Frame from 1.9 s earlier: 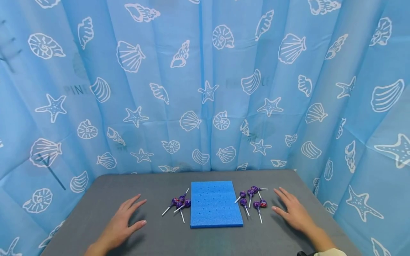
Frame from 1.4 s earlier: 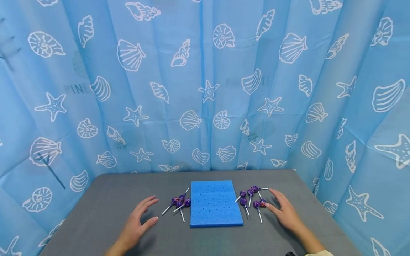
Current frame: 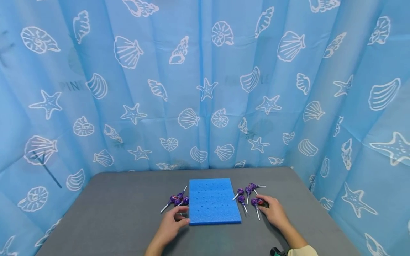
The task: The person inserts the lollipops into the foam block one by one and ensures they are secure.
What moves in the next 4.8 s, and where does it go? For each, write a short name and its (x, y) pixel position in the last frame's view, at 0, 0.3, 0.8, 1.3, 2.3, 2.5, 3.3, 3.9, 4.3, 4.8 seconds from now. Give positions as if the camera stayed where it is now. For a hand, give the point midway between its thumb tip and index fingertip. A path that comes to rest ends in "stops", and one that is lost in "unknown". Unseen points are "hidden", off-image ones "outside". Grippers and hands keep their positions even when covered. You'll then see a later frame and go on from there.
purple-wrapped lollipop: (261, 201) (261, 202) (260, 200) (258, 193) (239, 179) (237, 181) (228, 182) stops
right hand: (262, 203) (262, 203) (261, 201) (258, 194) (241, 176) (239, 175) (230, 174) (227, 174) (227, 178) (231, 177)

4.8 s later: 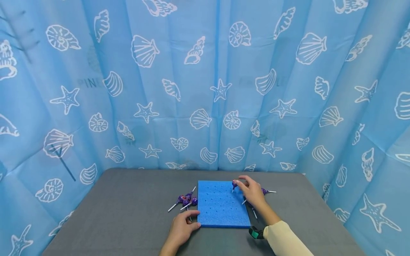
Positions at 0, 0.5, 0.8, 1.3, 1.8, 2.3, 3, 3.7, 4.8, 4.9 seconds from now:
purple-wrapped lollipop: (265, 210) (265, 210) (265, 210) (265, 210) (265, 209) (264, 208) (266, 207) (265, 203) (247, 187) (246, 187)
right hand: (241, 180) (252, 188) (259, 195) (270, 203) (270, 206) (267, 206) (266, 206) (266, 202) (251, 185) (250, 185)

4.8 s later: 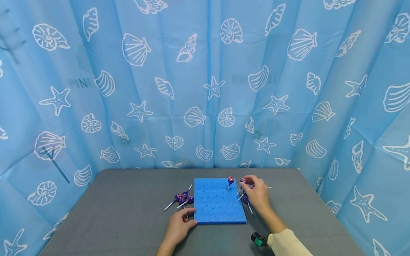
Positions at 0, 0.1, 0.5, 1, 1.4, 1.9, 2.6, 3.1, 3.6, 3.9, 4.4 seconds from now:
purple-wrapped lollipop: (243, 183) (242, 183) (237, 184) (235, 185) stops
right hand: (247, 182) (245, 182) (241, 183) (239, 183) (237, 186) (237, 186) (239, 186) (246, 189) (248, 194) (249, 196) (248, 199)

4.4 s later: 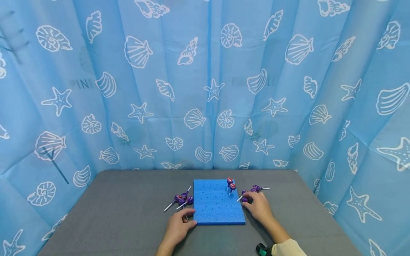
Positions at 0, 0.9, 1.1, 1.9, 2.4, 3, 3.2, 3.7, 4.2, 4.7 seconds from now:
purple-wrapped lollipop: (245, 201) (246, 200) (244, 199) (240, 196) (237, 192) (237, 190) (236, 191) (235, 190) (233, 191) (231, 192)
right hand: (247, 199) (246, 198) (245, 198) (243, 195) (242, 191) (240, 188) (239, 189) (238, 189) (236, 189) (234, 191)

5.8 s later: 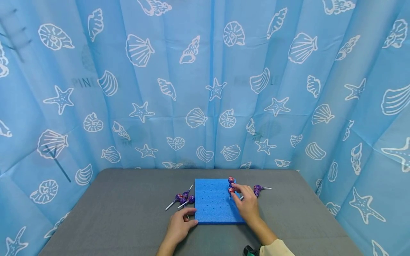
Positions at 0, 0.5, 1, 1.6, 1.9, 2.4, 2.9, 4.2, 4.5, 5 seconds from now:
purple-wrapped lollipop: hidden hidden (246, 193) (246, 193) (247, 192) (246, 193) (245, 194) (241, 178) (238, 177) (231, 182)
right hand: (236, 190) (240, 193) (248, 192) (250, 189) (249, 190) (248, 192) (248, 193) (244, 176) (241, 175) (235, 180)

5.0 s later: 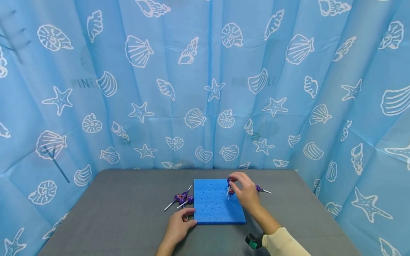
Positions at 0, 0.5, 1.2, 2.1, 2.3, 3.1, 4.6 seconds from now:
purple-wrapped lollipop: (230, 181) (226, 185) (223, 187) stops
right hand: (233, 180) (229, 184) (225, 185) (226, 190) (226, 192) (230, 190) (259, 194)

